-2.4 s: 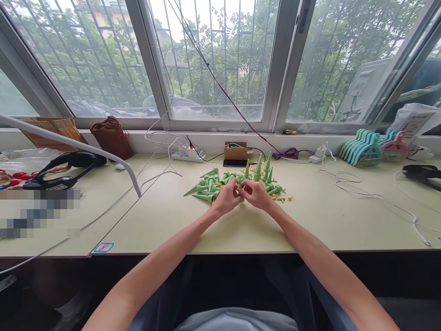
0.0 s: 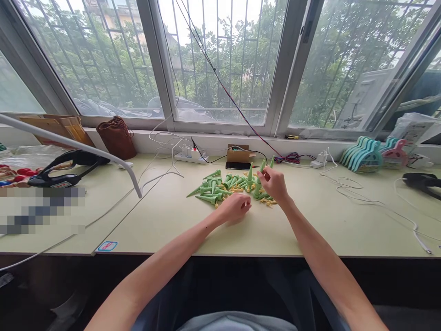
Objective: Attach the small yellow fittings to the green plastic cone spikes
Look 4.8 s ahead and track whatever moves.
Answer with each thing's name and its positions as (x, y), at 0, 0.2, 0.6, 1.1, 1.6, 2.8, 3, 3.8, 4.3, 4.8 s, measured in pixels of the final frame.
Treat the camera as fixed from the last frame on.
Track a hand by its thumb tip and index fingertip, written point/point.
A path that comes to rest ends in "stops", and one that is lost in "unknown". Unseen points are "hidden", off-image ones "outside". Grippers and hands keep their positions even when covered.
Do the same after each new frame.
green plastic cone spike: hidden hidden hidden hidden hidden hidden hidden hidden (214, 180) (227, 181)
left hand: (248, 205)/(248, 210) (248, 206)/(248, 210) (248, 206)/(248, 211) (249, 206)/(249, 211) (249, 206)/(248, 210) (224, 194)/(225, 191) (222, 195)/(226, 193) (216, 185)/(214, 181) (215, 185)/(215, 182) (233, 184)/(232, 181)
right hand: (258, 172)/(264, 179) (258, 173)/(264, 180) (257, 174)/(263, 181) (256, 174)/(263, 181) (261, 173)/(263, 176) (242, 199)/(241, 201) (241, 198)/(241, 202) (241, 199)/(241, 202) (242, 199)/(241, 202) (241, 197)/(238, 191)

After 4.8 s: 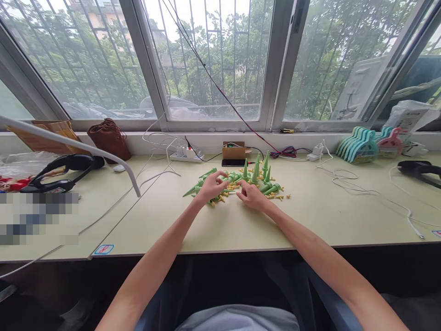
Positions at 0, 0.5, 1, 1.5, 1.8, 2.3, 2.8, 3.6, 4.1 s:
green plastic cone spike: (223, 179) (238, 189) stops
left hand: (229, 181)/(228, 179) (239, 188)/(237, 188) (242, 183)/(240, 186) (241, 187)/(236, 189) (241, 189)/(234, 191) (236, 181)/(233, 189) (229, 194)/(229, 196) (229, 197)/(226, 202) (234, 201)/(231, 205)
right hand: (238, 194)/(235, 188) (238, 193)/(234, 186) (236, 192)/(238, 192) (236, 196)/(240, 197) stops

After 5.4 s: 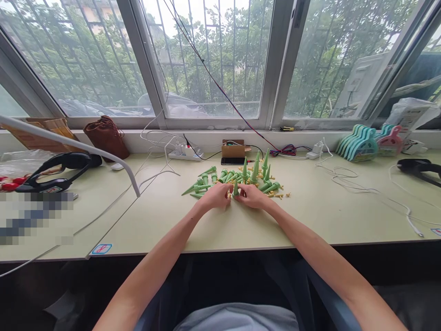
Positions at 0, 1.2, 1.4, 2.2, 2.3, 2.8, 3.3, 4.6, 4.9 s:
left hand: (228, 200)/(233, 197) (228, 188)/(232, 184) (228, 188)/(233, 183) (229, 186)/(234, 184) (229, 186)/(234, 185) (229, 187)/(235, 191) (232, 184)/(235, 187) (233, 187)/(233, 187) (232, 185)/(232, 184)
right hand: (237, 197)/(235, 195) (236, 200)/(233, 199) (236, 200)/(233, 200) (237, 192)/(233, 187) (238, 191)/(233, 185) (237, 189)/(235, 192) (237, 191)/(238, 194) (238, 191)/(241, 194) (237, 196)/(240, 198)

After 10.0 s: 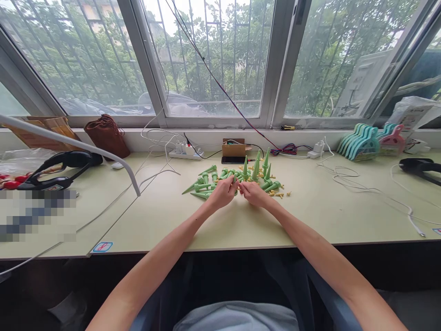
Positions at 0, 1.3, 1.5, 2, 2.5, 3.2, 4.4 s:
left hand: (239, 182)/(237, 188) (233, 177)/(230, 185) (234, 177)/(230, 185) (236, 177)/(232, 185) (233, 176)/(241, 183) (239, 177)/(236, 179) (231, 170)/(233, 178)

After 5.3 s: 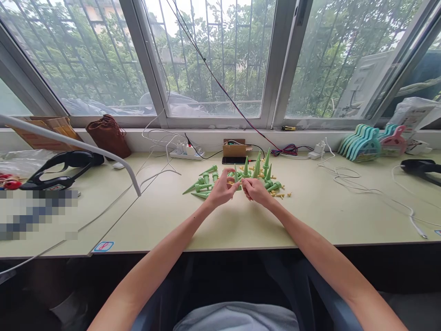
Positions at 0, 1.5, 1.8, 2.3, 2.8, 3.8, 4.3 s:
green plastic cone spike: (236, 176) (243, 188) (241, 185) (238, 177) stops
left hand: (241, 183)/(236, 174) (243, 182)/(237, 177) (243, 188)/(239, 178) (241, 185)/(235, 176) (235, 173)/(233, 179) (241, 187)/(237, 178) (235, 174)/(233, 177)

